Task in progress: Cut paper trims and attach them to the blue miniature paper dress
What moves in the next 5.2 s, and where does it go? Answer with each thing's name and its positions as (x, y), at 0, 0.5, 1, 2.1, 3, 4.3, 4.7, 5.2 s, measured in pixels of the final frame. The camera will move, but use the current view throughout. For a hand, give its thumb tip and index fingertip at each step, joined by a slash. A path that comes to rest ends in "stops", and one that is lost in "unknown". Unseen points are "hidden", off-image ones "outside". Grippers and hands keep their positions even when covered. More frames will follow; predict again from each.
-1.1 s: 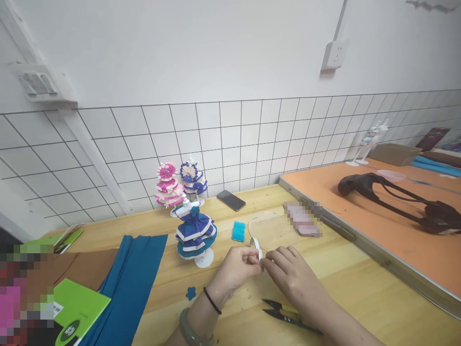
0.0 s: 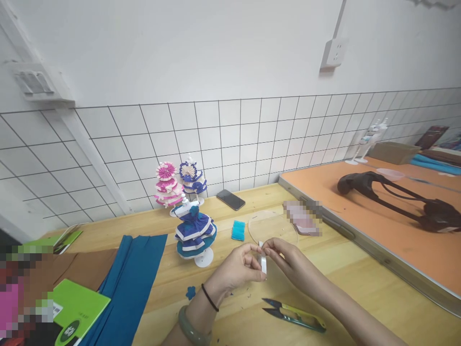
white double-sided tape roll: (263, 262) (264, 268) (264, 274) (263, 272) (267, 279) (264, 270) (261, 272) (268, 275)
black and yellow thread snips: (292, 315) (292, 315) (292, 315) (299, 305) (283, 269) (303, 276) (300, 281) (336, 294)
left hand: (272, 281)/(266, 256) (274, 283)/(268, 256) (271, 284)/(268, 256) (271, 280)/(267, 256) (274, 291)/(273, 262) (262, 262)/(253, 238) (252, 260)/(243, 235) (254, 269)/(248, 238)
right hand: (268, 248)/(266, 257) (268, 249)/(257, 246) (279, 256)/(276, 263) (304, 303)/(296, 303) (279, 264)/(297, 285) (301, 277)/(302, 284) (300, 285)/(300, 282) (274, 257)/(275, 266)

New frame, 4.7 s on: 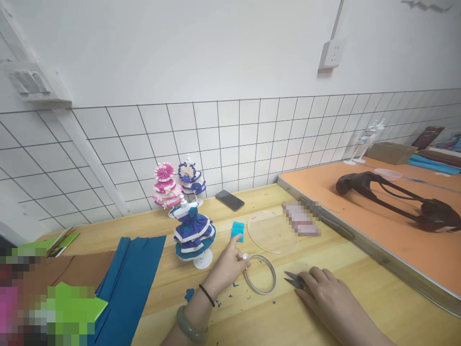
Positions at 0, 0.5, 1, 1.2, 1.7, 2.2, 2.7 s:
white double-sided tape roll: (260, 274) (267, 277) (278, 278) stops
black and yellow thread snips: (299, 283) (336, 295) hidden hidden hidden hidden hidden
left hand: (251, 261)/(242, 236) (253, 270)/(247, 239) (243, 272)/(242, 240) (246, 263)/(247, 240) (246, 259)/(257, 246) (249, 260)/(260, 249) (262, 268)/(263, 251)
right hand: (299, 286)/(299, 284) (273, 258)/(274, 268) (283, 262)/(287, 272) (278, 257)/(274, 260) (259, 249)/(253, 248) (261, 250)/(256, 249) (268, 253)/(259, 250)

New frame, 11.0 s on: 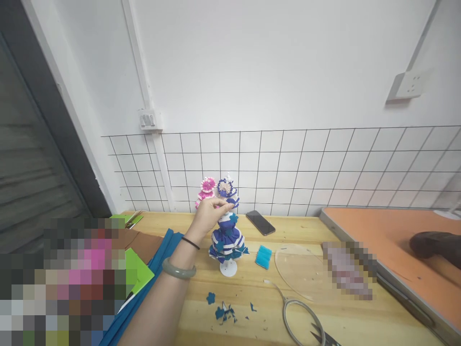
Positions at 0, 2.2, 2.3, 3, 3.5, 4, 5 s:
left hand: (233, 205)/(232, 210) (219, 252)/(223, 261) (224, 255)/(231, 261) (227, 259)/(233, 260) (243, 269)/(240, 268) (241, 267)/(242, 260) (237, 266)/(239, 263)

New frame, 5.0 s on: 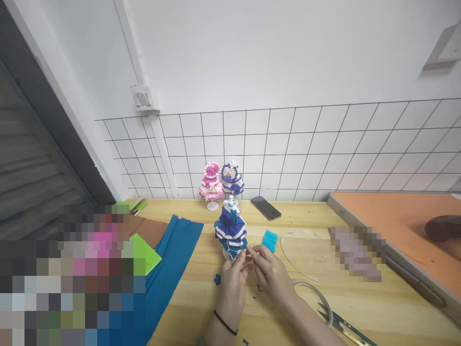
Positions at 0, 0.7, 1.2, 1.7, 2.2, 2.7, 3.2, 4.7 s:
left hand: (245, 252)/(247, 248) (246, 252)/(248, 253) (246, 252)/(247, 252) (245, 252)/(245, 252) (242, 251)/(243, 250) (244, 254)/(244, 252) (243, 253)/(242, 253) (238, 258)/(237, 254)
right hand: (256, 259)/(243, 245) (254, 255)/(243, 247) (254, 262)/(239, 248) (252, 251)/(246, 246) (252, 254)/(247, 243) (256, 245)/(253, 239) (243, 208)/(240, 199) (233, 194)/(228, 199)

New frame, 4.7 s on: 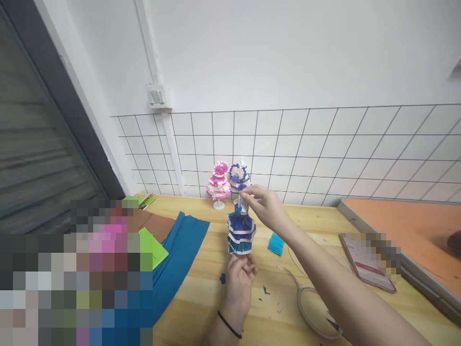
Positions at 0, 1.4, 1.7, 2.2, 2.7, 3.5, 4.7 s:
small teal paper flower: (223, 279) (234, 293) (226, 279) (256, 270) (253, 266) (242, 253) (239, 250)
left hand: (246, 258)/(244, 254) (236, 260)/(233, 251) (228, 265)/(227, 253) (253, 271)/(251, 267) (256, 269)/(251, 270) (239, 253)/(237, 251) (237, 252)/(236, 252)
right hand: (244, 194)/(239, 199) (242, 295)/(238, 297) (237, 292)/(233, 301) (258, 270)/(253, 274) unknown

